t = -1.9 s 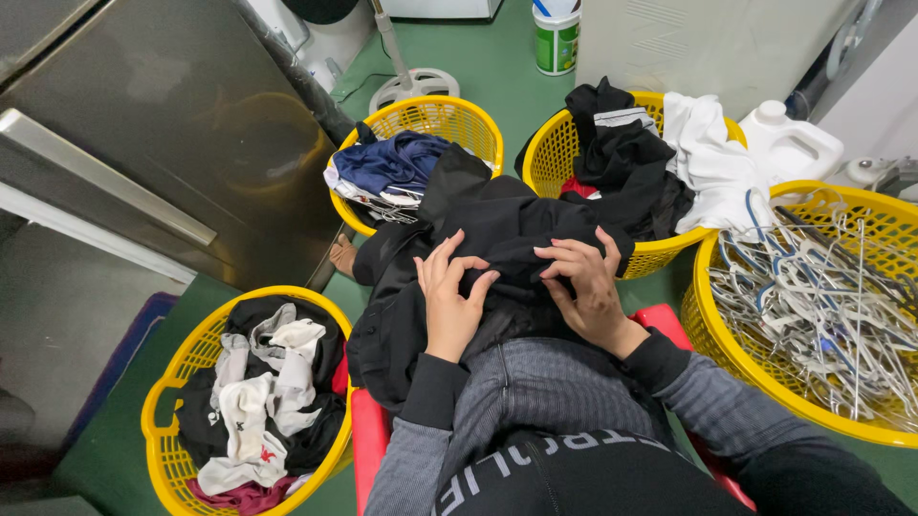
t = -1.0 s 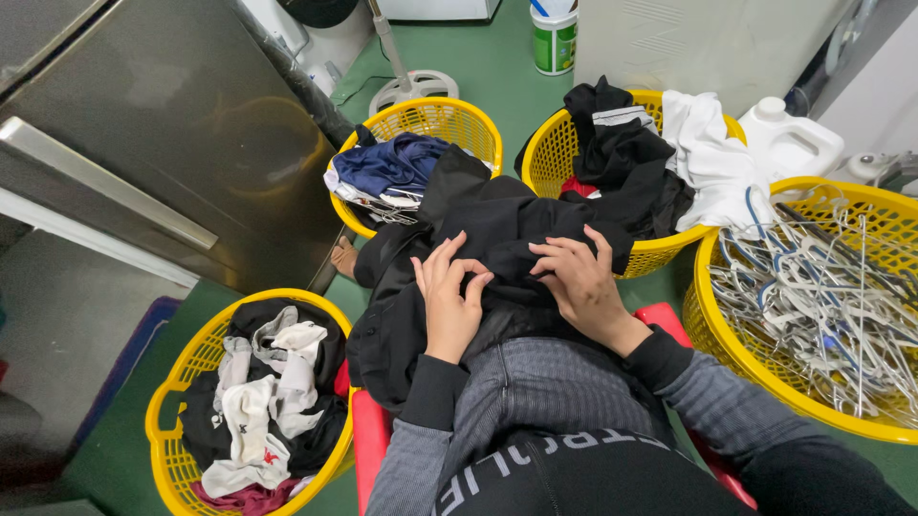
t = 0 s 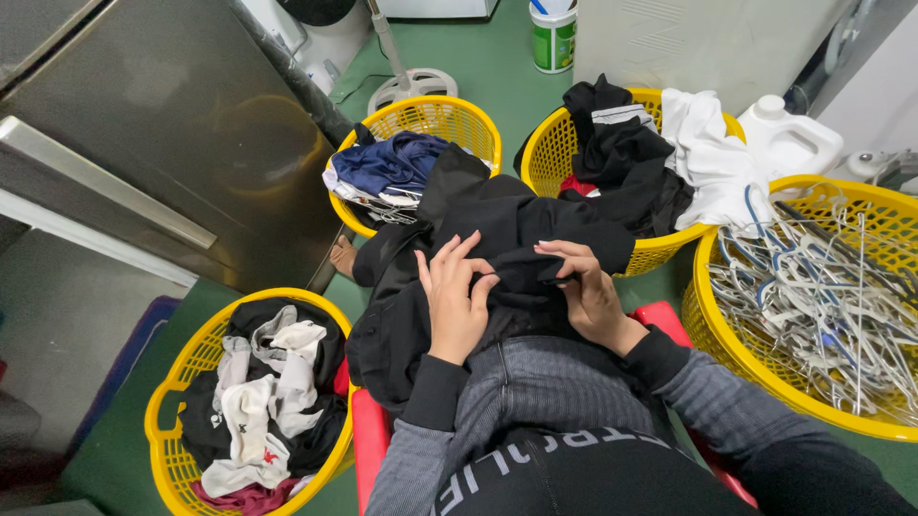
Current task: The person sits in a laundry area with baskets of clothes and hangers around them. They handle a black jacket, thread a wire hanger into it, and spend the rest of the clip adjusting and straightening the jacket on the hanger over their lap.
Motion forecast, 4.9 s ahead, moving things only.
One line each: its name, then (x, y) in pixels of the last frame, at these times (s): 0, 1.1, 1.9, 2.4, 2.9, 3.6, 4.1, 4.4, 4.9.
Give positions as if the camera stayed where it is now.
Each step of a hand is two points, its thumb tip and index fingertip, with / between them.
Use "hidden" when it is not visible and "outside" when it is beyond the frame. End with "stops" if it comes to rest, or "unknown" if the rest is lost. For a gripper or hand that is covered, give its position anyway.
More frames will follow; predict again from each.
left hand: (493, 277)/(488, 277) (501, 289)/(513, 282) (478, 273)/(478, 273) (465, 268)/(469, 273) (512, 295)/(495, 289) (467, 269)/(467, 273) (447, 273)/(456, 286) (469, 280)/(467, 255) (510, 289)/(487, 245)
right hand: (563, 277)/(565, 270) (558, 266)/(565, 252) (556, 267)/(560, 256) (555, 266)/(559, 254) (547, 275)/(554, 258) (532, 313)/(552, 239) (555, 288)/(545, 245) (544, 302)/(535, 265) (561, 289)/(548, 240)

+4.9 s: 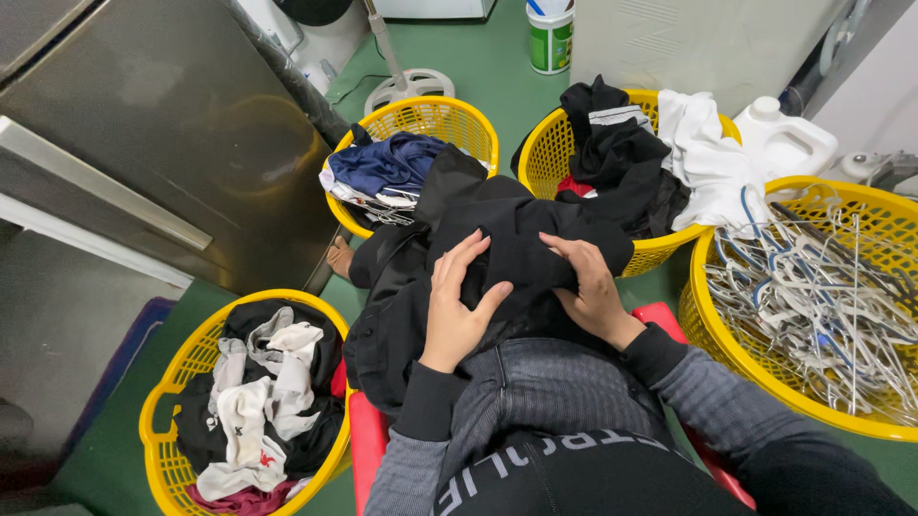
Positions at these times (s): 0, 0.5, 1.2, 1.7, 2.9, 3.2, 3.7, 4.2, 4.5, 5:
black jacket: (498, 261) (489, 261) (483, 258) (492, 248) (483, 250) (492, 251) (487, 250) (477, 249) stops
left hand: (507, 290)/(484, 246) (484, 286)/(462, 253) (500, 270)/(482, 243) (511, 258)/(493, 232) (501, 261)/(485, 241) (503, 264)/(486, 244) (505, 260)/(488, 243) (482, 249)/(463, 237) (478, 255)/(453, 228) (487, 260)/(457, 230)
right hand: (558, 289)/(545, 241) (521, 298)/(521, 245) (532, 277)/(532, 234) (537, 262)/(539, 221) (522, 268)/(521, 226) (523, 269)/(525, 224) (530, 232)/(531, 221) (520, 267)/(516, 227) (527, 246)/(523, 211) (518, 264)/(502, 245)

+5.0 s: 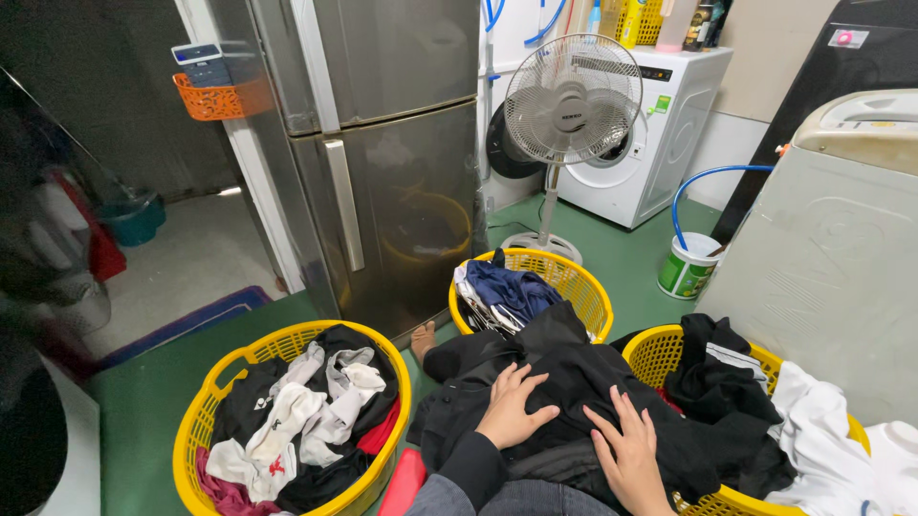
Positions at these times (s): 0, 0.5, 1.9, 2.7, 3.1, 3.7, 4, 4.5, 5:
black jacket: (556, 397) (557, 398) (559, 404) (555, 402) (558, 402) (554, 408) (542, 413) (550, 411) (536, 411)
left hand: (568, 408)/(551, 367) (567, 412)/(550, 369) (558, 412)/(547, 374) (515, 431)/(510, 376) (490, 390)/(492, 379) (452, 324)/(463, 341) (448, 335)/(445, 339) (480, 415)/(471, 386) (468, 337)/(454, 325)
right hand: (591, 433)/(584, 405) (590, 435)/(582, 407) (575, 462)/(574, 439) (584, 451)/(591, 436) (601, 426)/(611, 398) (578, 447)/(592, 413) (606, 428)/(611, 420) (653, 417)/(647, 418) (644, 423)/(642, 420)

